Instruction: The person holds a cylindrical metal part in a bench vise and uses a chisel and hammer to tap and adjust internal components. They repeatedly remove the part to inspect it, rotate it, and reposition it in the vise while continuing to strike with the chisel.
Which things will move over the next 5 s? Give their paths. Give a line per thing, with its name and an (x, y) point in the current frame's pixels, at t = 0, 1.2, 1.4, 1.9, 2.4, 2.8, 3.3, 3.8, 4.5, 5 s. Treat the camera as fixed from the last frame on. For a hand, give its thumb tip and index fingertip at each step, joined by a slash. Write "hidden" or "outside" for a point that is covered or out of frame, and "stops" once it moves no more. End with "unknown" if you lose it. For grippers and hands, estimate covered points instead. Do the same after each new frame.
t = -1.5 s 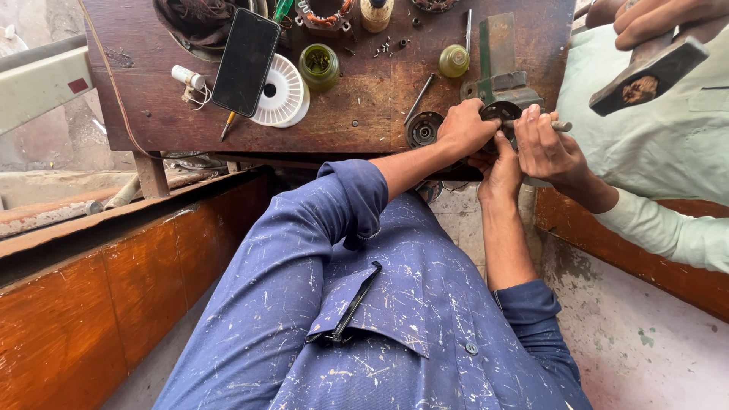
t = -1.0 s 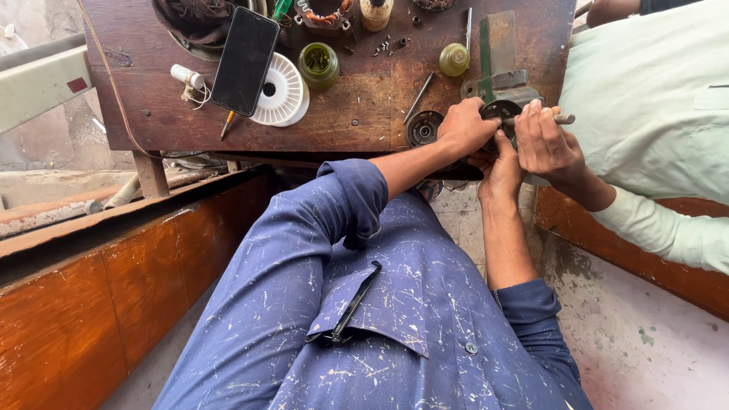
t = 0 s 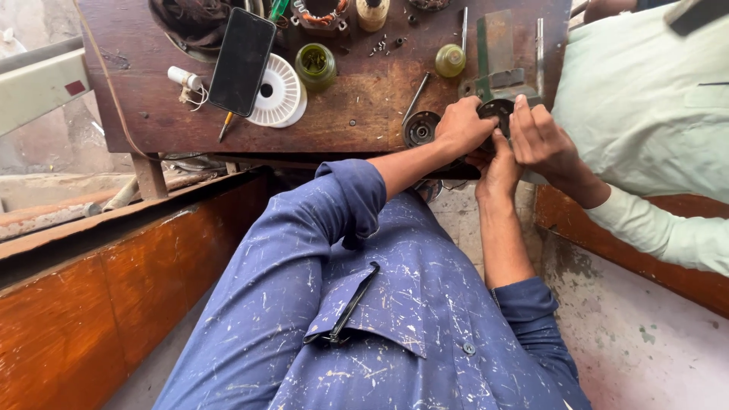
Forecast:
black round motor end cover: (498, 114) (492, 128) (492, 131) (500, 129) (496, 118) (496, 116) (496, 118) (495, 118) (497, 119) (501, 124)
right hand: (500, 130)/(494, 124) (499, 137)/(513, 124) (499, 138)/(513, 132) (500, 140)/(520, 133) (499, 136)/(520, 116) (500, 134)/(513, 120) (501, 135)/(514, 120) (499, 135)/(514, 118) (499, 136)/(516, 118) (501, 135)/(527, 125)

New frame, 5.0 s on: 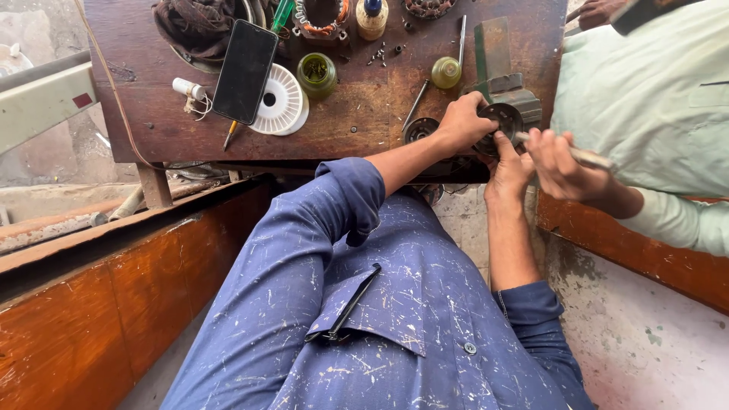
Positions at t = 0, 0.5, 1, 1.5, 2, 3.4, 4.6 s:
right hand: (499, 136)/(524, 126) (497, 136)/(511, 118) (491, 139)/(522, 117) (495, 139)/(527, 115) (496, 137)/(519, 116) (510, 127)/(519, 113) (496, 135)/(513, 114)

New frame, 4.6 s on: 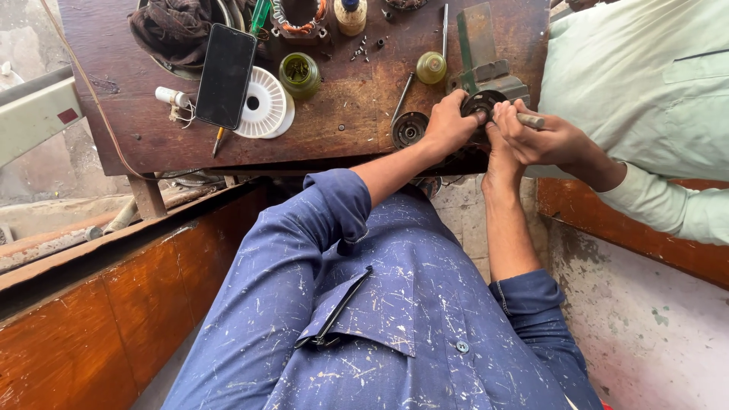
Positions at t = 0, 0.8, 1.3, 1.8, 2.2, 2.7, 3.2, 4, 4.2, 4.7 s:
black round motor end cover: (483, 108) (482, 105) (484, 104) (484, 104) (485, 105) (440, 134) (270, 180) (289, 119) (293, 119) (289, 128)
short shiny steel shaft: (445, 30) (445, 30) (445, 30) (445, 30) (445, 30) (445, 30) (414, 55) (337, 117) (340, 120) (333, 138)
left hand: (482, 115)/(473, 107) (483, 112)/(474, 103) (484, 111)/(475, 102) (485, 111)/(475, 103) (486, 112)/(476, 103) (438, 132)/(437, 119) (231, 162)/(282, 149) (232, 85)/(298, 71) (239, 84)/(305, 72) (254, 94)/(306, 80)
right hand: (488, 124)/(505, 101) (489, 125)/(515, 99) (489, 125)/(514, 99) (489, 125)/(514, 99) (491, 123)/(512, 97) (500, 80)/(512, 57) outside (331, 119)/(343, 105) (333, 122)/(346, 109) (327, 132)/(334, 124)

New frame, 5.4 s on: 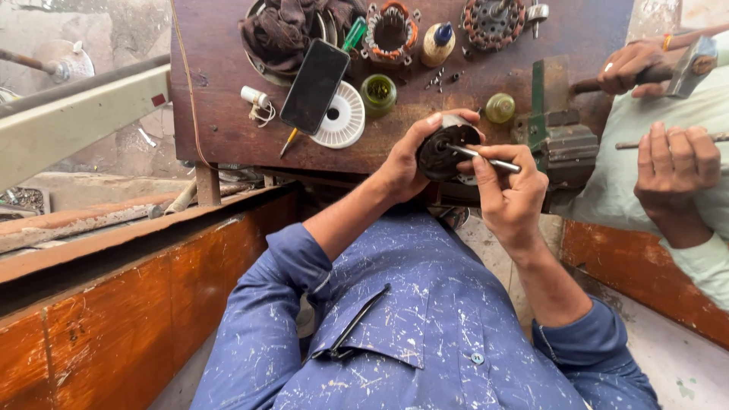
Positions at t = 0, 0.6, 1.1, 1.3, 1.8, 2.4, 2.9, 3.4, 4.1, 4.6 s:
black round motor end cover: (449, 149) (447, 151) (447, 150) (450, 146) (445, 145) (450, 145) (453, 140) (452, 143) (445, 152) (464, 159)
short shiny steel shaft: (484, 158) (473, 171) (468, 173) (462, 177) (461, 171) (467, 171) (462, 173) (466, 173) (465, 172) hidden
left hand: (434, 117)/(473, 117) (437, 122)/(477, 122) (437, 121)/(479, 120) (440, 120)/(479, 116) (433, 118)/(473, 112) (437, 119)/(475, 114) (440, 119)/(478, 112) (439, 118)/(476, 112) (460, 156)/(460, 117) (483, 191)/(473, 99)
right hand: (478, 158)/(481, 152) (467, 168)/(476, 164) (461, 169)/(471, 165) (450, 175)/(463, 171) (451, 170)/(461, 165) (455, 166)/(466, 163) (452, 173)/(463, 168) (456, 173)/(466, 165) (460, 178)/(464, 167) (470, 182)/(468, 187)

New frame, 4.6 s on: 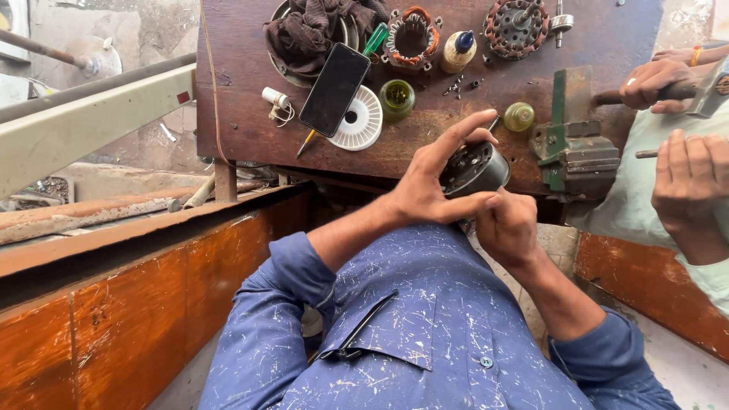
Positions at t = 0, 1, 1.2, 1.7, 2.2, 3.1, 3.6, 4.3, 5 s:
black round motor end cover: (474, 171) (490, 187) (500, 182) (508, 187) (505, 197) (514, 215) (517, 202) (527, 208) (530, 177)
left hand: (492, 202)/(485, 112) (510, 238)/(508, 113) (525, 233)/(506, 110) (534, 231)/(507, 110) (527, 240)/(518, 114) (539, 264)/(522, 136) (540, 259)/(510, 118) (539, 271)/(497, 112) (524, 198)/(498, 83)
right hand: (478, 193)/(477, 197) (488, 203)/(481, 192) (491, 203)/(485, 194) (490, 212)/(493, 187) (500, 216)/(497, 186) (508, 232)/(515, 196) (512, 228)/(513, 208) (518, 234)/(524, 201) (543, 241)/(527, 226)

